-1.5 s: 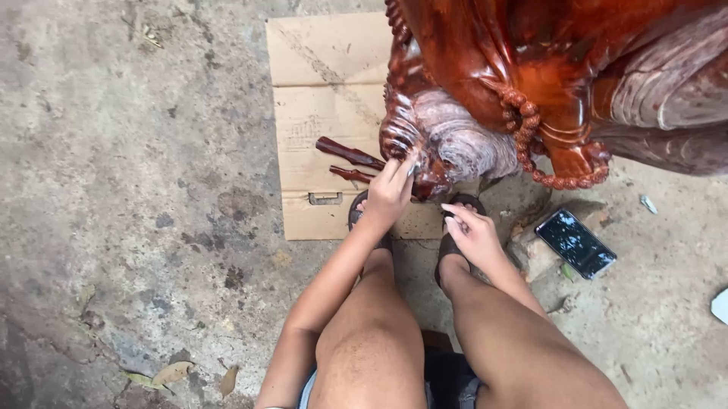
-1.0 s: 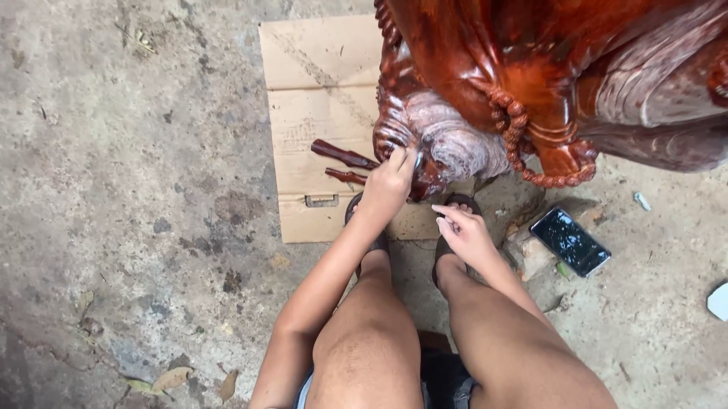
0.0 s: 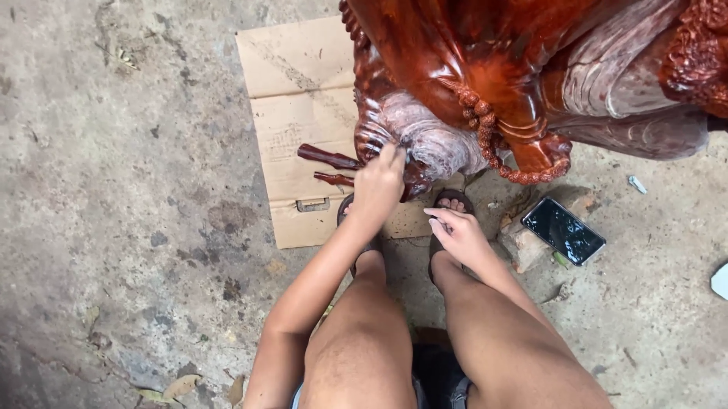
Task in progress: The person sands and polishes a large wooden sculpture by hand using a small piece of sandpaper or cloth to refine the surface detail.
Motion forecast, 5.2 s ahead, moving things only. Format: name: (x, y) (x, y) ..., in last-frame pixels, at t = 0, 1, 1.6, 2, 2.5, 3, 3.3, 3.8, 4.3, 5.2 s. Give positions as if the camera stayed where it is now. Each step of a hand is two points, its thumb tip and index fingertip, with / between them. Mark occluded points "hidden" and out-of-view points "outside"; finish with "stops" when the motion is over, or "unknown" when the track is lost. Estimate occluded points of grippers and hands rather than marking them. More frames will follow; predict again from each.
small folded blue-white sandpaper: (406, 150) (395, 152) (416, 161) (416, 167) (416, 168) (399, 158) (403, 159) (398, 155) (416, 178) (406, 175)
left hand: (396, 161)/(400, 149) (386, 156)/(393, 153) (408, 156)/(411, 155) (414, 167)/(418, 170) (393, 178)/(384, 160) (405, 197)/(382, 167) stops
right hand: (434, 225)/(426, 215) (442, 222)/(434, 212) (432, 210)/(424, 200) (420, 186)/(423, 163) (428, 184)/(422, 164) (406, 179)/(406, 161) (411, 176)/(405, 159) (406, 176)/(403, 162) (426, 198)/(416, 179) (421, 184)/(408, 169)

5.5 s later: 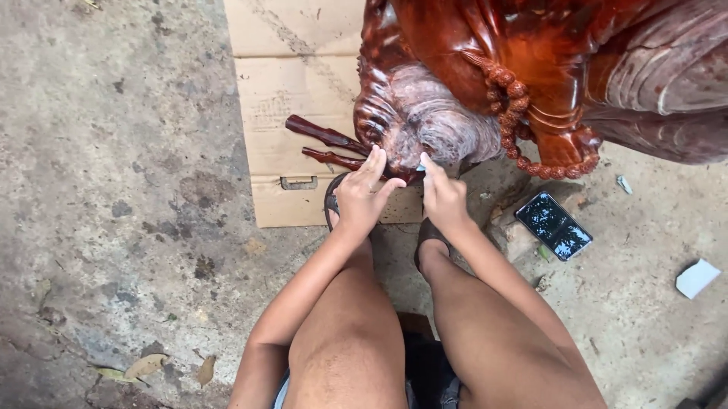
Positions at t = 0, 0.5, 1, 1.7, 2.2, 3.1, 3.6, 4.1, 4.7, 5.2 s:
small folded blue-white sandpaper: (422, 166) (428, 170) (418, 174) (434, 182) (425, 172) (420, 174) (426, 153) (424, 187) (368, 171) (380, 162)
left hand: (405, 182)/(385, 151) (401, 180)/(381, 150) (407, 177)/(386, 148) (407, 180)/(387, 148) (408, 179)/(389, 148) (408, 178)/(389, 149) (410, 180)/(391, 150) (401, 197)/(392, 180) (367, 174)/(365, 174) (385, 158)/(381, 154)
right hand: (430, 171)/(421, 151) (432, 176)/(426, 167) (422, 182)/(414, 167) (441, 179)/(432, 166) (425, 179)/(420, 176) (424, 175)/(416, 171) (429, 155)/(427, 147) (424, 190)/(424, 187) (427, 198)/(423, 189) (449, 187)/(443, 178)

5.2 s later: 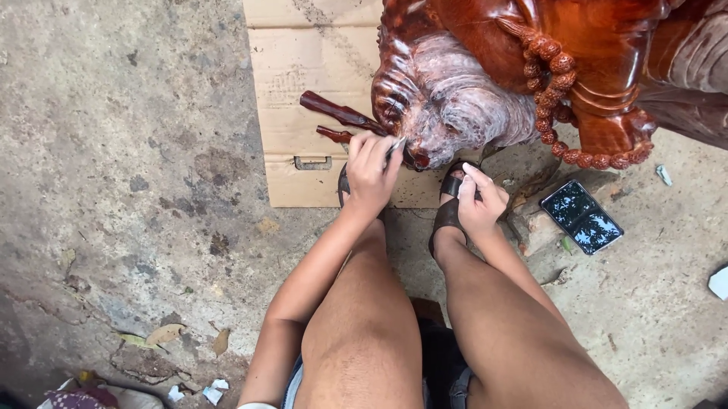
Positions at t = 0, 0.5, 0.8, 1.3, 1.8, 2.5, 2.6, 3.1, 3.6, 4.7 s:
small folded blue-white sandpaper: (397, 147) (395, 143) (399, 148) (399, 146) (391, 146) (420, 158) (428, 154) (421, 148) (414, 162) (422, 165)
left hand: (402, 143)/(398, 138) (395, 142)/(398, 134) (401, 143)/(403, 140) (403, 126)/(401, 138) (390, 127)/(391, 140) (415, 152)/(419, 146) (427, 138)/(429, 132) (415, 142)/(421, 138) (407, 158)/(413, 160) (424, 150)/(411, 161)

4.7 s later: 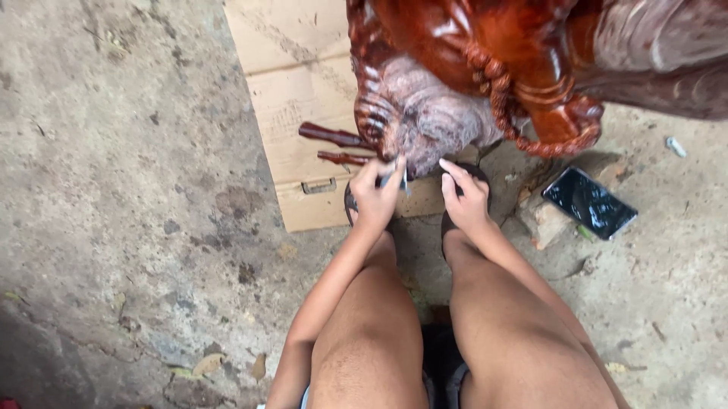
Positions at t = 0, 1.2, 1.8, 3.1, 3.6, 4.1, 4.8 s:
small folded blue-white sandpaper: (403, 177) (427, 198) (411, 168) (419, 168) (415, 169) (410, 166) (420, 166)
left hand: (402, 162)/(392, 175) (429, 200)/(430, 195) (403, 170)/(405, 169) (417, 177)/(418, 166) (412, 177)/(415, 167) (407, 174)/(411, 165) (418, 175)/(423, 167)
right hand: (446, 173)/(439, 163) (430, 199)/(436, 202) (436, 184)/(430, 180) (439, 181)/(432, 178) (444, 180)/(437, 178) (444, 179)/(435, 178) (441, 183)/(432, 182)

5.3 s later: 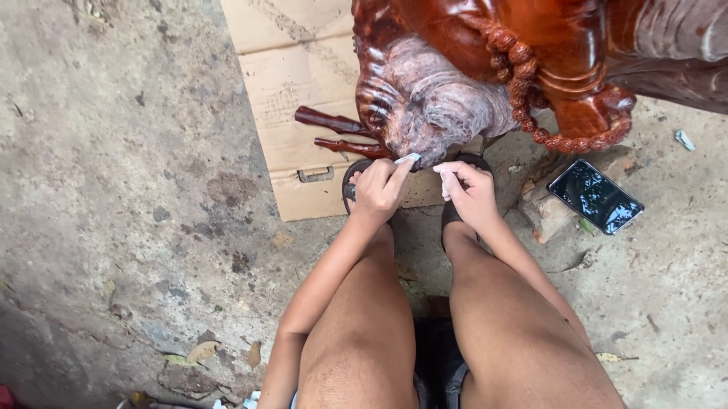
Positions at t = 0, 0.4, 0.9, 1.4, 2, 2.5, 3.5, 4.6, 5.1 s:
small folded blue-white sandpaper: (408, 159) (402, 156) (385, 129) (380, 120) (398, 135) (408, 178) (427, 195) (407, 191) (411, 200)
left hand: (403, 165)/(410, 156) (400, 168)/(406, 152) (384, 142)/(387, 126) (379, 134)/(382, 121) (387, 151)/(403, 134) (403, 189)/(409, 179) (428, 203)/(430, 197) (416, 196)/(409, 204) (406, 186)/(411, 200)
right hand: (445, 171)/(436, 171) (447, 172)/(438, 171) (446, 171)/(437, 171) (444, 170)/(435, 170) (446, 172)/(436, 169) (447, 176)/(437, 174) (431, 196)/(429, 180) (423, 194)/(408, 195) (422, 198)/(408, 188)

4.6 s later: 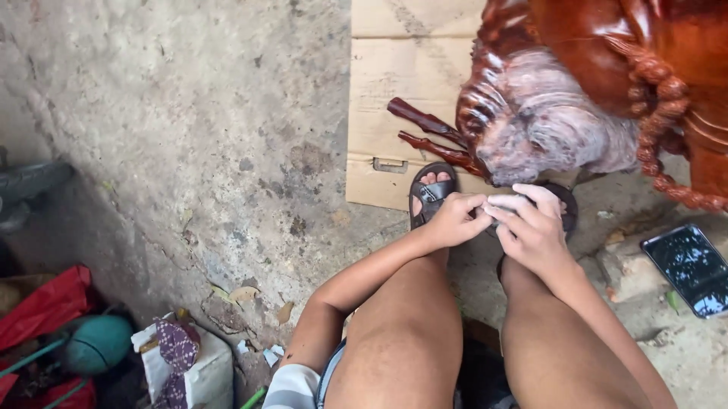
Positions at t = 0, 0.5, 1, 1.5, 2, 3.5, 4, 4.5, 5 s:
small folded blue-white sandpaper: (486, 207) (484, 217) (503, 196) (507, 186) (516, 188) (532, 178) (508, 174) (526, 175) (517, 166)
dark brown lacquered wooden stick: (428, 122) (428, 122) (428, 122) (428, 122) (424, 122) (363, 163) stops
reddish carved wooden branch with flared end: (442, 152) (442, 152) (442, 152) (442, 152) (463, 156) (397, 148) stops
left hand: (494, 213)/(484, 220) (481, 204)/(481, 219) (469, 180)/(472, 188) (454, 167)/(448, 129) (444, 163)/(455, 124) (497, 169)/(488, 141) (495, 164)/(488, 151) (488, 190)/(479, 158) (490, 193)/(482, 163)
right hand: (501, 214)/(487, 210) (497, 218)/(487, 204) (503, 197)/(509, 198) (510, 186)/(515, 187) (519, 185)/(521, 189) (532, 176)/(535, 179) (510, 178)/(515, 181) (527, 178)/(531, 181) (516, 168)/(525, 176)

